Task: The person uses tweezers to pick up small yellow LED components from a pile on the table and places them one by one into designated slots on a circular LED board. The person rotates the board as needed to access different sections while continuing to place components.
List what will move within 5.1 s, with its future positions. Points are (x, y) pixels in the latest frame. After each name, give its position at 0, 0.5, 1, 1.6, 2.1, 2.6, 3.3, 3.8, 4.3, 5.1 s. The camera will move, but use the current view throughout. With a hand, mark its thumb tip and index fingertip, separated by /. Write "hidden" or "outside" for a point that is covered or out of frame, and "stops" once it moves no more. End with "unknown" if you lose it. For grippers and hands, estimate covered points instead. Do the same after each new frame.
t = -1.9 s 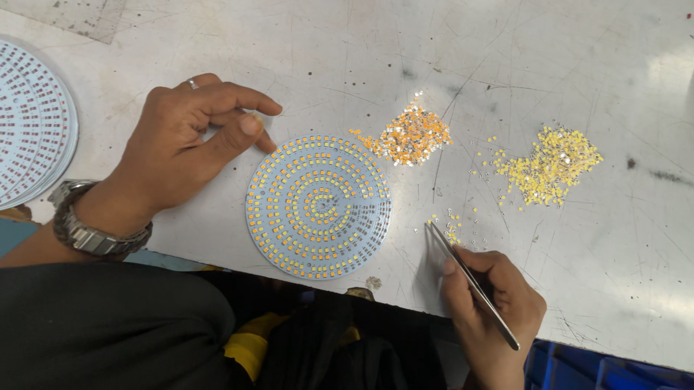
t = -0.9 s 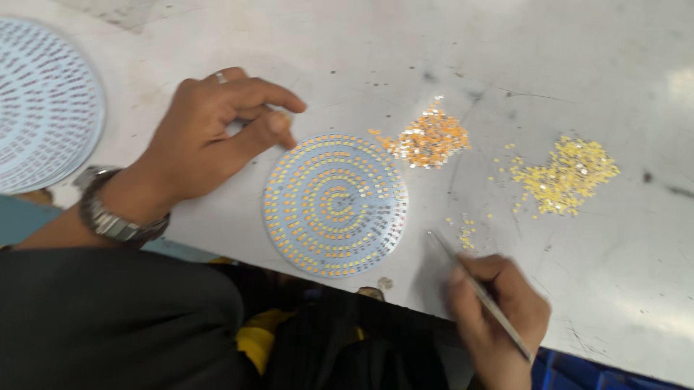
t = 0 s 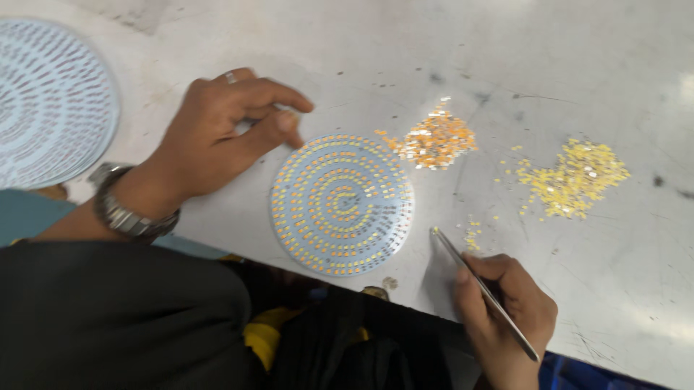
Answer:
metal tweezers: (487, 295) (453, 304) (538, 285) (525, 281) (460, 304) (497, 315) (511, 287) (508, 292) (462, 318) (512, 292)
round LED board with yellow and orange chips: (343, 205) (343, 205) (343, 205) (343, 205) (343, 205) (343, 205) (343, 205) (343, 205) (343, 205) (353, 222)
left hand: (296, 125)/(306, 110) (306, 123)/(312, 108) (288, 128)/(299, 113) (285, 129)/(297, 115) (314, 151)/(324, 111) (305, 157)/(322, 112) (277, 175)/(308, 125) (280, 174)/(310, 122) (298, 181)/(332, 114) (275, 196)/(321, 126)
right hand: (460, 269)/(468, 263) (420, 283)/(430, 274) (515, 260)/(517, 257) (506, 257)/(510, 253) (430, 284)/(439, 274) (457, 283)/(464, 275) (486, 267)/(492, 260) (481, 271)/(490, 263) (428, 297)/(439, 290) (486, 268)/(492, 263)

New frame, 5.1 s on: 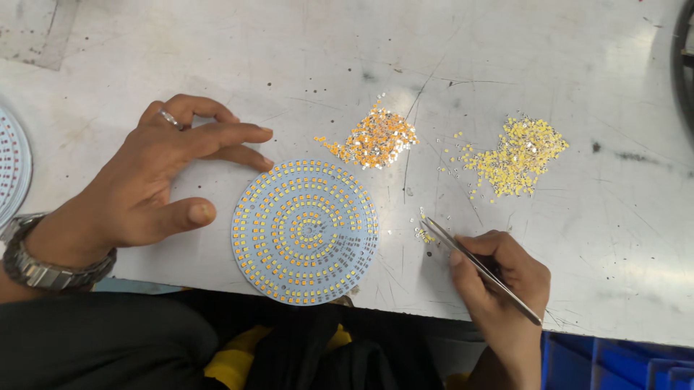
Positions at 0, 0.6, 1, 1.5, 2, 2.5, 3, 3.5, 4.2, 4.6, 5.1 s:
metal tweezers: (483, 271) (477, 266) (486, 264) (461, 295) (462, 297) (505, 275) (502, 274) (466, 299) (503, 290) (501, 288) (497, 294)
left hand: (220, 218)/(264, 138) (217, 218)/(261, 141) (229, 214)/(271, 134) (257, 208)/(288, 131) (254, 211)/(285, 132) (223, 218)/(261, 134) (223, 218)/(266, 135) (251, 207)/(285, 128) (245, 209)/(277, 129) (224, 210)/(263, 134) (214, 215)/(254, 139)
right hand: (456, 252)/(461, 246) (452, 247)/(459, 240) (460, 248)/(466, 239) (427, 282)/(435, 270) (432, 284)/(440, 274) (475, 261)/(483, 248) (474, 262)/(480, 250) (429, 286)/(438, 275) (467, 272)/(473, 265) (470, 269)/(478, 264) (464, 275)/(474, 270)

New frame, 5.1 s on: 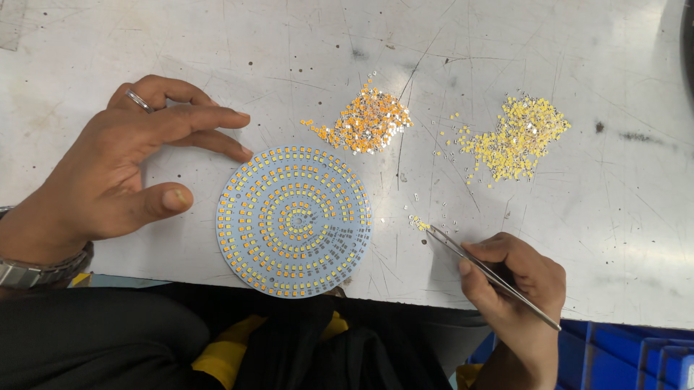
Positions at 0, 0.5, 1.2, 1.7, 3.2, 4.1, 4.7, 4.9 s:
metal tweezers: (494, 277) (497, 275) (454, 280) (517, 275) (489, 293) (421, 294) (467, 286) (505, 266)
left hand: (199, 204)/(241, 123) (202, 202)/(242, 124) (239, 192)/(269, 114) (219, 199)/(256, 116) (203, 202)/(244, 123) (242, 187)/(268, 112) (236, 188)/(264, 113) (229, 197)/(260, 118)
right hand: (462, 259)/(471, 254) (465, 254)/(474, 247) (420, 267)/(426, 253) (482, 256)/(486, 249) (456, 277)/(466, 270) (390, 270)/(404, 266) (435, 259)/(441, 255) (482, 245)/(488, 243)

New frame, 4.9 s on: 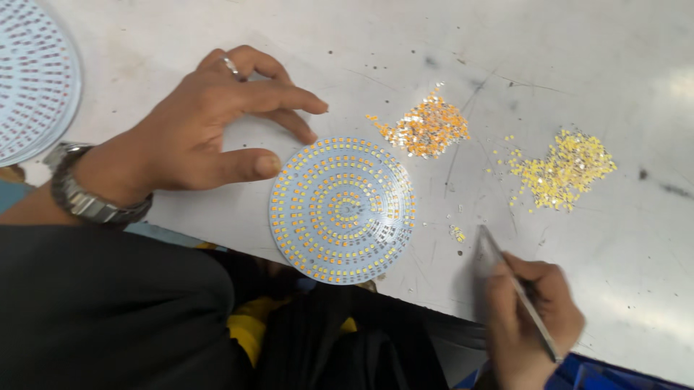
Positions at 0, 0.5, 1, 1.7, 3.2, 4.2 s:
metal tweezers: (520, 295) (495, 306) (489, 297) (452, 294) (462, 289) (512, 296)
left hand: (283, 177)/(320, 108) (275, 178)/(315, 111) (269, 179)/(311, 113) (292, 177)/(326, 109) (291, 171)/(324, 104) (268, 182)/(315, 109)
right hand: (500, 270)/(506, 269) (470, 276)/(478, 273) (468, 271)/(476, 267) (418, 274)/(428, 264) (431, 273)/(441, 262) (483, 275)/(491, 266)

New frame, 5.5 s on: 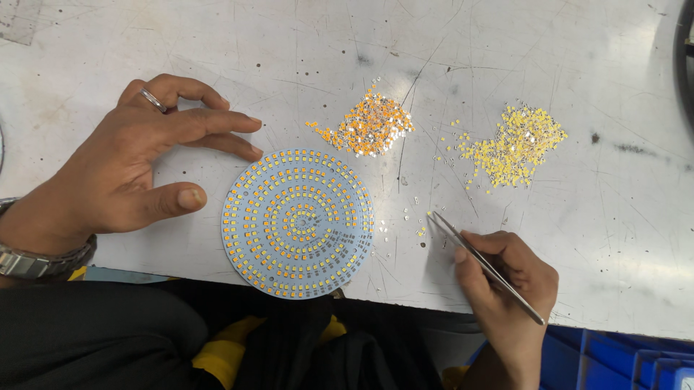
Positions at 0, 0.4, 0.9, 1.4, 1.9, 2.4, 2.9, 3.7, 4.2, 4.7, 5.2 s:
metal tweezers: (487, 268) (488, 266) (447, 263) (453, 254) (512, 275) (498, 276) (453, 270) (456, 269) (453, 267) (497, 239) (490, 284)
left hand: (214, 203)/(253, 129) (214, 202)/(255, 127) (253, 193)/(279, 117) (263, 190)/(287, 117) (236, 210)/(278, 128) (219, 208)/(261, 124) (243, 205)/(280, 119) (256, 204)/(288, 120) (257, 203)/(288, 120) (257, 167)/(286, 100) (240, 154)/(260, 87)
right hand: (459, 248)/(468, 237) (463, 248)/(469, 237) (418, 258)/(421, 245) (423, 254)/(425, 239) (485, 256)/(492, 249) (468, 263)/(478, 251) (423, 262)/(428, 251) (423, 261)/(427, 248) (418, 259)/(426, 249) (475, 222)/(484, 218) (511, 301)/(498, 294)

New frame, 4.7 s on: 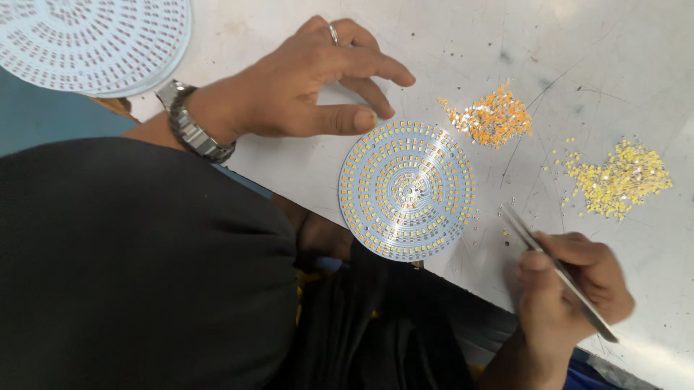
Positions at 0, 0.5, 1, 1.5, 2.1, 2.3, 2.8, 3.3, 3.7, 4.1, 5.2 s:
metal tweezers: (560, 274) (547, 313) (576, 285) (570, 290) (567, 242) (583, 242) (610, 270) (516, 324) (529, 334) (528, 331) (475, 321)
left hand: (374, 134)/(408, 83) (357, 119)/(387, 64) (347, 115)/(371, 52) (348, 123)/(376, 67) (368, 113)/(388, 67) (366, 115)/(386, 68) (359, 128)/(389, 78) (325, 150)/(371, 74) (312, 160)/(357, 81) (331, 161)/(375, 85) (371, 158)/(414, 85)
right hand: (541, 251)/(550, 251) (565, 335)/(553, 325) (594, 315)/(574, 294) (590, 306)/(566, 295) (595, 268)/(565, 272) (610, 269)/(582, 258) (617, 290)/(606, 273) (491, 300)/(501, 295) (510, 297)/(518, 297) (508, 297)/(517, 295) (449, 291)/(463, 290)

